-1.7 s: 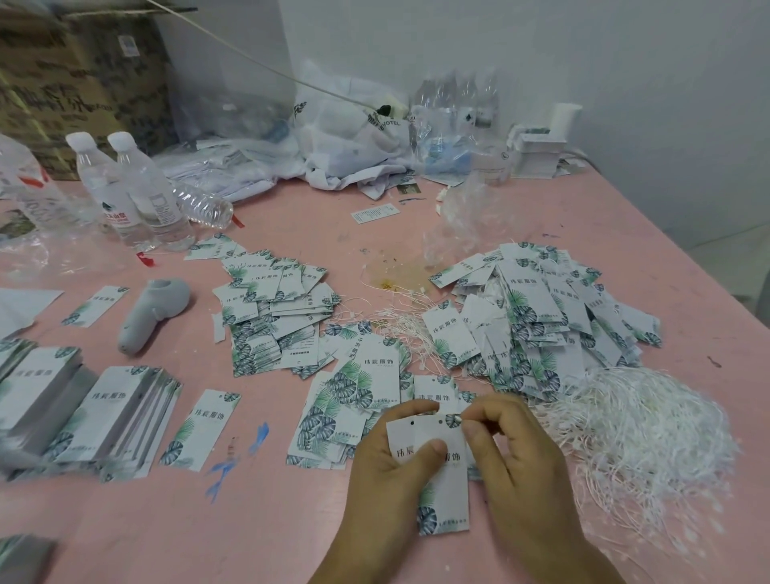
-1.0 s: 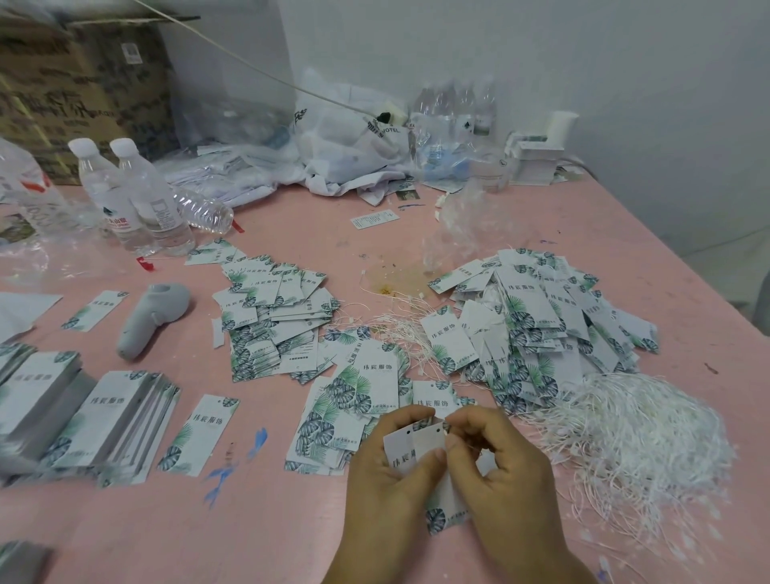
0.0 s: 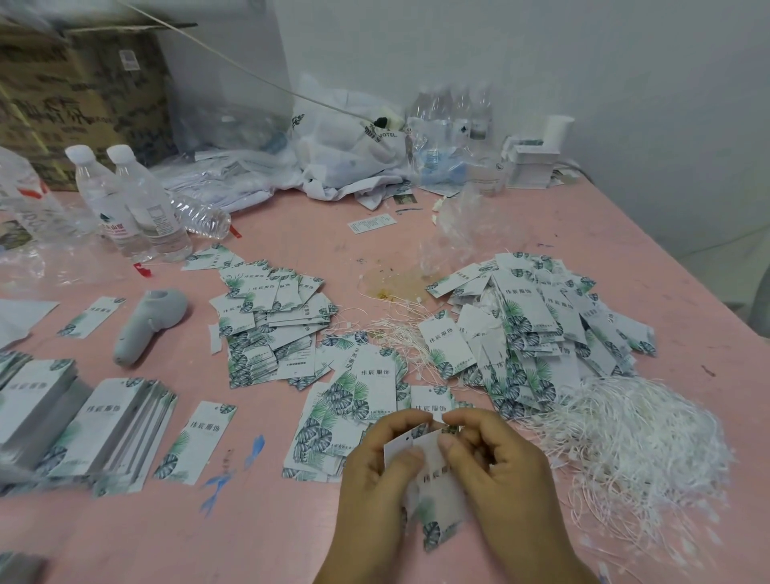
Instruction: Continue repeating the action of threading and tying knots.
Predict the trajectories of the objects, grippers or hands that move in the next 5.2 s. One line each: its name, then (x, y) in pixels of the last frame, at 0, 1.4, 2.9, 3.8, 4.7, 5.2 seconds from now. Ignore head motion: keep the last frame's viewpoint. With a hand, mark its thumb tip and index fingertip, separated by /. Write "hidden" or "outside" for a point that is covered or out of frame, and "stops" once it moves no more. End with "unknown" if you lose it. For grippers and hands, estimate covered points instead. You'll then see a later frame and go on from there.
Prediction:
pair of leaf-print paper tags: (433, 484) (462, 486) (419, 455) (439, 475) (444, 482) (459, 493)
white tag string: hidden (424, 440) hidden (455, 452) (442, 440) (444, 450)
left hand: (428, 465)/(430, 422) (429, 443)/(414, 409) (448, 475)/(443, 447) (378, 422)/(385, 426) (435, 452)/(434, 432) (436, 459)/(439, 447)
right hand: (438, 442)/(438, 421) (487, 407)/(469, 403) (431, 440)/(437, 445) (458, 442)/(453, 439) (452, 446)/(445, 431) (446, 441)/(446, 426)

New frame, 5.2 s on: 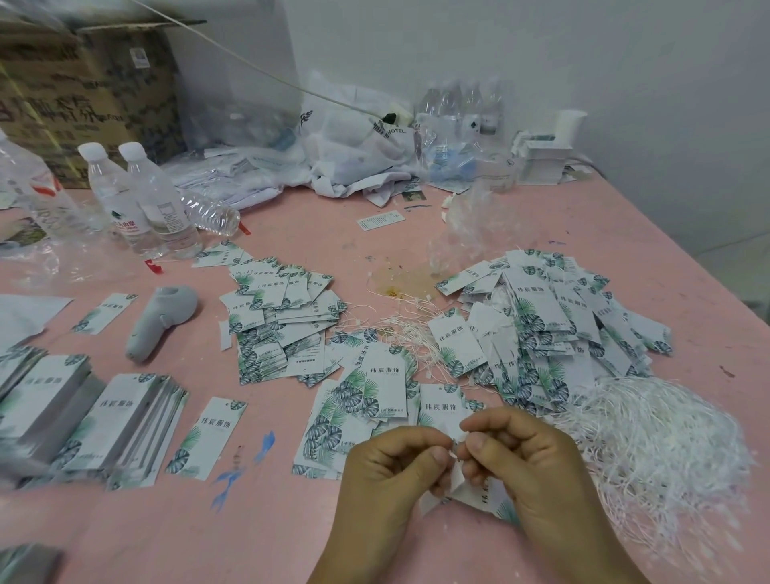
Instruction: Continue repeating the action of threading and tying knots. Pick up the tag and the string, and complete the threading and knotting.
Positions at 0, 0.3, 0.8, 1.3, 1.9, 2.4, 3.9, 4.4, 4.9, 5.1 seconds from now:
pair of leaf-print paper tags: (472, 494) (476, 495) (454, 473) (453, 486) (449, 487) (467, 502) (451, 455) (537, 296) (536, 303) (536, 303)
white tag string: (456, 449) (459, 449) (453, 439) (449, 449) (449, 447) (450, 453) (390, 412) hidden hidden hidden
left hand: (448, 459)/(450, 446) (456, 466)/(454, 450) (441, 450)/(443, 442) (451, 457)/(432, 439) (450, 460)/(429, 443) (461, 467)/(433, 447) (362, 401)/(373, 409) (438, 455)/(446, 452) (421, 450)/(430, 453) (414, 445)/(421, 448)
right hand: (459, 441)/(458, 425) (465, 445)/(459, 429) (459, 445)/(461, 435) (451, 452)/(454, 441) (450, 452)/(452, 441) (445, 457)/(446, 441) (448, 465)/(432, 441) (543, 296)/(533, 283) (466, 435)/(464, 417) (429, 471)/(432, 398)

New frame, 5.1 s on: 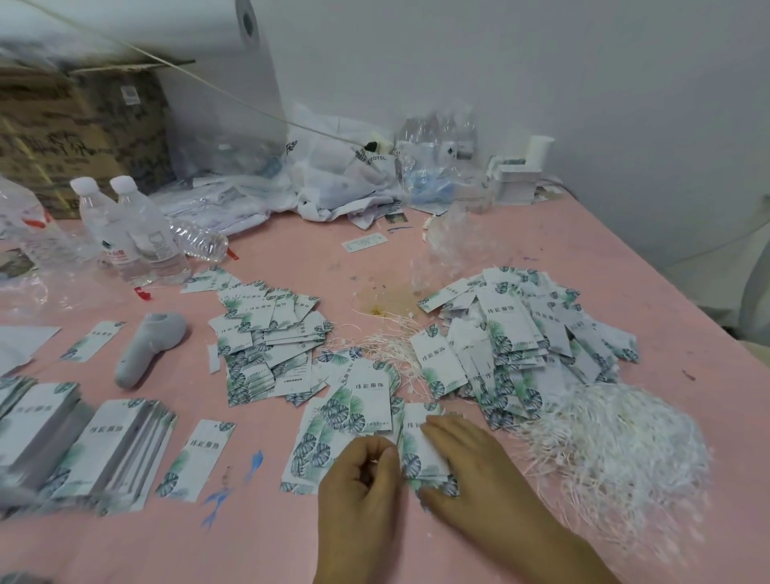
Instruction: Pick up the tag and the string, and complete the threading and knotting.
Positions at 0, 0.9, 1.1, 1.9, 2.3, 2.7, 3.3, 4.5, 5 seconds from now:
pair of leaf-print paper tags: (421, 441) (435, 453) (445, 453) (407, 502) (407, 494) (393, 472) (398, 473) (406, 479) (399, 503)
white tag string: hidden hidden hidden hidden hidden hidden (520, 415) (513, 377) (424, 461)
left hand: (396, 455)/(402, 458) (415, 453)/(423, 475) (411, 453)/(423, 480) (431, 514)/(456, 482) (435, 495)/(454, 471) (381, 435)/(428, 443) (375, 426)/(415, 413) (404, 437)/(414, 415) (424, 460)/(394, 434)
right hand: (412, 481)/(414, 411) (445, 470)/(443, 476) (456, 458)/(452, 462) (371, 423)/(358, 371) (395, 390)/(376, 378) (421, 491)/(398, 465) (516, 423)/(507, 412) (517, 376)/(527, 383) (424, 459)/(425, 473)

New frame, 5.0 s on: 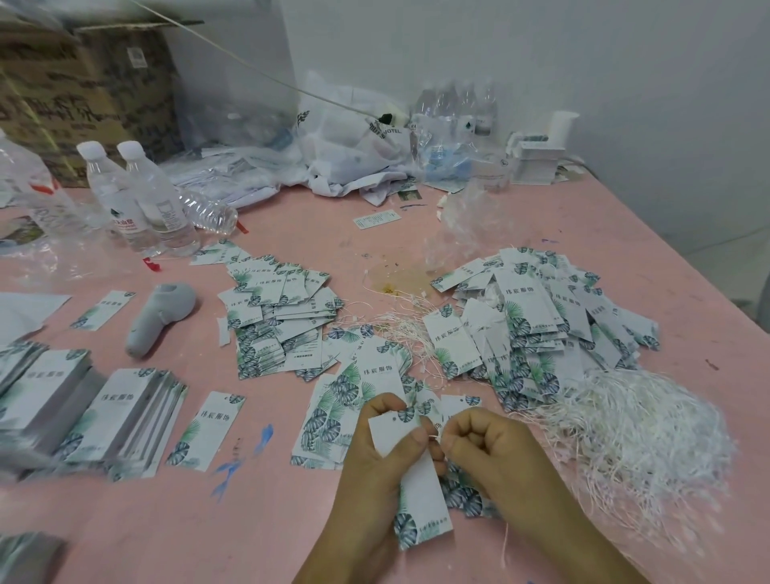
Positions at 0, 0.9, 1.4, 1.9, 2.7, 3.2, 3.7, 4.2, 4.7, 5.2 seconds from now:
pair of leaf-print paper tags: (414, 482) (406, 480) (423, 478) (425, 473) (427, 482) (438, 482) (442, 486) (413, 472) (418, 465) (415, 447)
white tag string: (438, 441) (515, 382) (461, 402) (435, 432) (430, 426) (430, 430) (430, 434) (427, 435) (429, 432) (432, 428)
left hand: (439, 440)/(409, 413) (422, 435)/(395, 413) (414, 440)/(435, 421) (440, 449)/(423, 414) (433, 441)/(424, 418) (436, 439)/(419, 416) (429, 430)/(412, 413) (426, 429)/(410, 413) (420, 453)/(420, 428) (435, 454)/(438, 439)
right hand: (438, 439)/(440, 453) (574, 398)/(545, 361) (484, 410)/(474, 405) (435, 433)/(435, 436) (429, 440)/(437, 448) (434, 442)/(442, 456) (462, 415)/(449, 403) (429, 443)/(425, 432) (432, 436)/(432, 443) (429, 435)/(432, 442)

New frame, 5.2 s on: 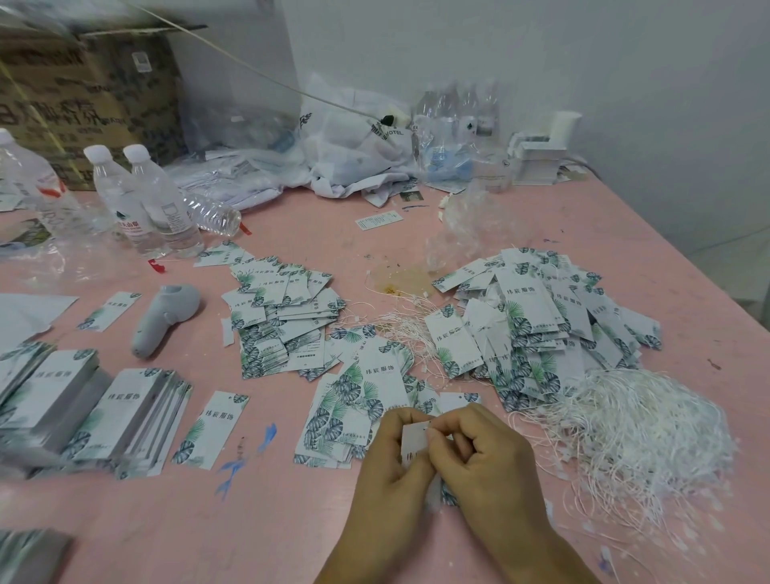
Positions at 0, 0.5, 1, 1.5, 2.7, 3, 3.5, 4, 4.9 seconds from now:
pair of leaf-print paper tags: (416, 446) (430, 470) (440, 478) (451, 473) (452, 459) (458, 458) (459, 457) (449, 461) (441, 470)
white tag string: (433, 427) (435, 423) (413, 429) (381, 413) (484, 400) (418, 433) (488, 411) (474, 424) (446, 424)
left hand: (436, 453)/(439, 437) (438, 439)/(437, 431) (405, 412)/(414, 430) (360, 401)/(376, 404) (422, 434)/(426, 429) (429, 464)/(435, 422) (436, 433)/(438, 429) (437, 439)/(432, 448) (438, 441)/(435, 444)
right hand: (430, 434)/(434, 440) (435, 435)/(438, 437) (450, 424)/(444, 413) (476, 452)/(472, 449) (483, 410)/(474, 396) (498, 399)/(486, 388) (492, 403)/(486, 392) (475, 418)/(462, 395) (461, 426)/(451, 414)

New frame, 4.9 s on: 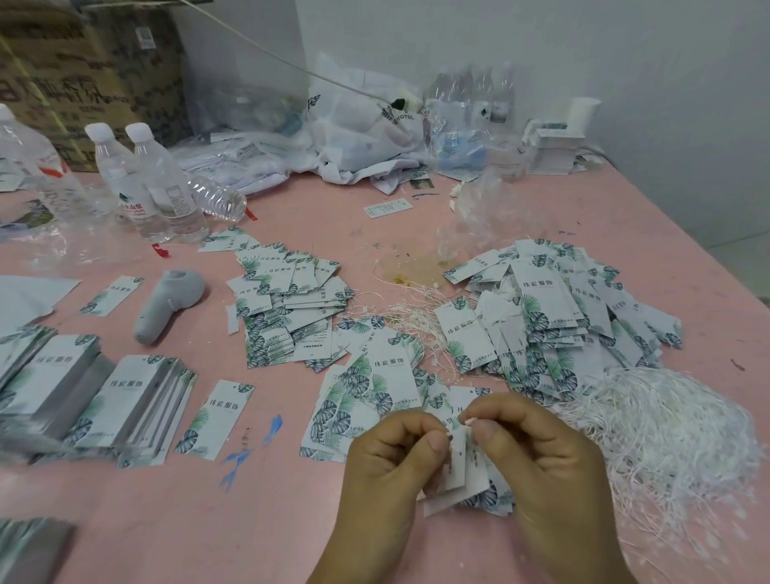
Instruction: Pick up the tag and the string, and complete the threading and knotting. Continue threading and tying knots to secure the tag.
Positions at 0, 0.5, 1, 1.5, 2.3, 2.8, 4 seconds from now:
pair of leaf-print paper tags: (457, 472) (458, 477) (457, 478) (454, 478) (433, 476) (434, 462) (545, 294)
white tag string: (463, 424) (456, 432) (454, 428) (450, 430) (404, 436) (353, 396) hidden
single leaf-print paper tag: hidden hidden hidden hidden hidden (476, 408) (476, 433)
left hand: (455, 441)/(450, 443) (450, 436)/(450, 441) (449, 436)/(449, 439) (450, 442)/(451, 443) (393, 417)/(400, 421) (340, 370)/(342, 381) (415, 425)/(427, 442)
right hand: (480, 427)/(469, 413) (459, 438)/(455, 420) (464, 439)/(457, 415) (455, 440)/(450, 426) (447, 479)/(427, 405) (433, 459)/(423, 444) (453, 454)/(485, 408)

